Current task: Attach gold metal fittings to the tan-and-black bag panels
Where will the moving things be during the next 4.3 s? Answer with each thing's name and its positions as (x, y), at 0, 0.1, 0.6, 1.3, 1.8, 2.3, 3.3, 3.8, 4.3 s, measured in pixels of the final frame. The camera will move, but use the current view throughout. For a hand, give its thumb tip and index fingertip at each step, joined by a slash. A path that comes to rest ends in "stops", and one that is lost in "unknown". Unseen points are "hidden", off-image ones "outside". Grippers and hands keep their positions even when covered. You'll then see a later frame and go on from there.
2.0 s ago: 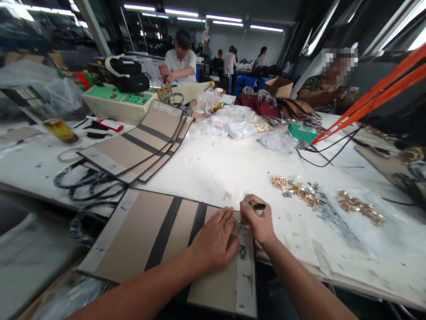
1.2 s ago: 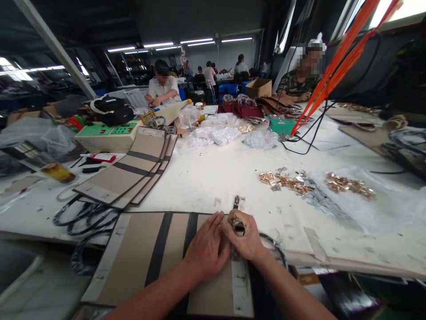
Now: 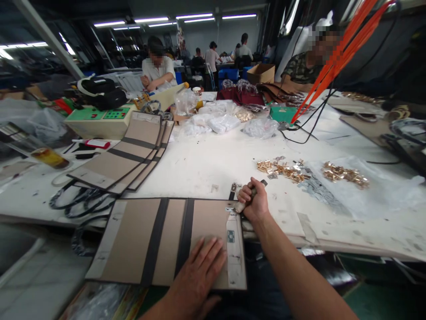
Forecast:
tan-and-black bag panel with handles: (170, 240) (169, 243) (170, 241) (169, 242) (172, 240) (170, 243) (172, 243) (168, 245) (72, 283)
hand tool with wrapped handle: (250, 196) (249, 197) (251, 218) (240, 224) (248, 222) (232, 225) (224, 226) (247, 244) outside
left hand: (218, 295)/(229, 253) (215, 288)/(228, 248) (217, 291)/(230, 247) (217, 297)/(230, 246) (218, 295)/(231, 246) (217, 296)/(230, 247) (217, 296)/(228, 249) (219, 299)/(227, 250) (81, 284)/(104, 247)
right hand: (251, 177)/(252, 188) (252, 177)/(253, 189) (242, 205)/(248, 218) (230, 213)/(238, 225) (248, 204)/(249, 217) (220, 212)/(228, 224) (208, 218)/(222, 231) (232, 236)/(241, 251) outside

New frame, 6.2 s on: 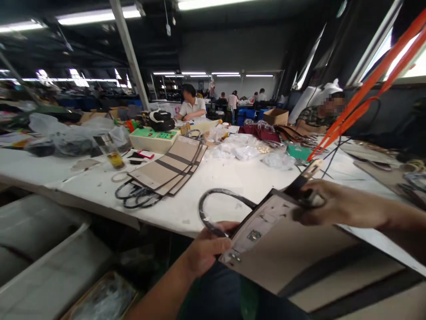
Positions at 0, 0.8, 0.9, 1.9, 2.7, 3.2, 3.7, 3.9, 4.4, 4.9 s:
tan-and-black bag panel with handles: (316, 265) (293, 271) (294, 268) (283, 256) (282, 268) (285, 269) (298, 276) (301, 280) (301, 280) (297, 268)
hand tool with wrapped handle: (311, 199) (270, 204) (276, 213) (250, 226) (245, 211) (248, 235) (260, 230) (258, 229) (269, 244) (266, 242)
left hand: (233, 242)/(242, 222) (240, 248)/(242, 253) (240, 244)/(242, 248) (237, 240)/(241, 248) (237, 244)/(242, 249) (237, 244)/(241, 248) (234, 253)/(236, 254) (212, 237)/(199, 223) (240, 237)/(243, 219) (240, 232)/(243, 215)
right hand: (290, 225)/(291, 218) (257, 205)/(262, 210) (265, 203)/(271, 218) (249, 216)/(252, 231) (235, 204)/(244, 220) (242, 221)/(249, 238) (250, 227)/(252, 231) (250, 225)/(253, 229) (252, 234)/(251, 232) (251, 237)/(249, 228)

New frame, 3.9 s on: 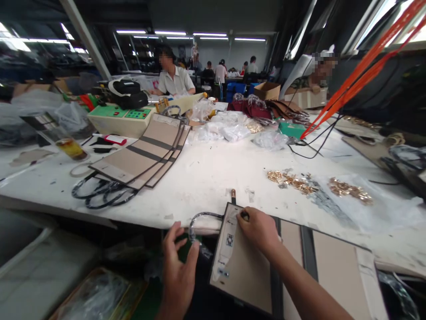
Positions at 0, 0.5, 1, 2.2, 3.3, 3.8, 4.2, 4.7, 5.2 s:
tan-and-black bag panel with handles: (293, 269) (293, 269) (289, 256) (289, 259) (286, 266) (285, 268) (288, 269) (293, 267) (289, 264)
hand tool with wrapped handle: (249, 219) (260, 233) (257, 231) (338, 209) (247, 207) (247, 210) (246, 211) (248, 211) (249, 202)
small silver metal washer: hidden hidden hidden (324, 204) (234, 209) stops
left hand: (196, 238)/(181, 222) (230, 230)/(233, 210) (229, 223)/(233, 205) (227, 222)/(232, 204) (231, 233)/(231, 208) (232, 234)/(231, 208) (227, 214)/(227, 199) (231, 214)/(228, 215) (233, 213)/(227, 213)
right hand: (240, 215)/(243, 219) (242, 225)/(241, 222) (241, 227)/(239, 219) (329, 205)/(326, 205) (237, 210)/(236, 214) (239, 211)/(236, 213) (238, 212)/(238, 213) (240, 212)/(239, 213) (253, 182)/(258, 202)

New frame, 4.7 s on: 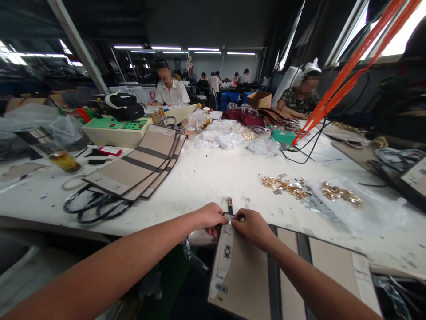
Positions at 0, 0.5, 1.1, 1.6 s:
tan-and-black bag panel with handles: (290, 276) (286, 274) (279, 271) (276, 271)
hand tool with wrapped handle: (244, 220) (243, 211) (232, 204) (230, 202)
right hand: (236, 221)/(235, 223) (246, 191)/(252, 211) (223, 189)/(233, 208) (220, 192)/(229, 212)

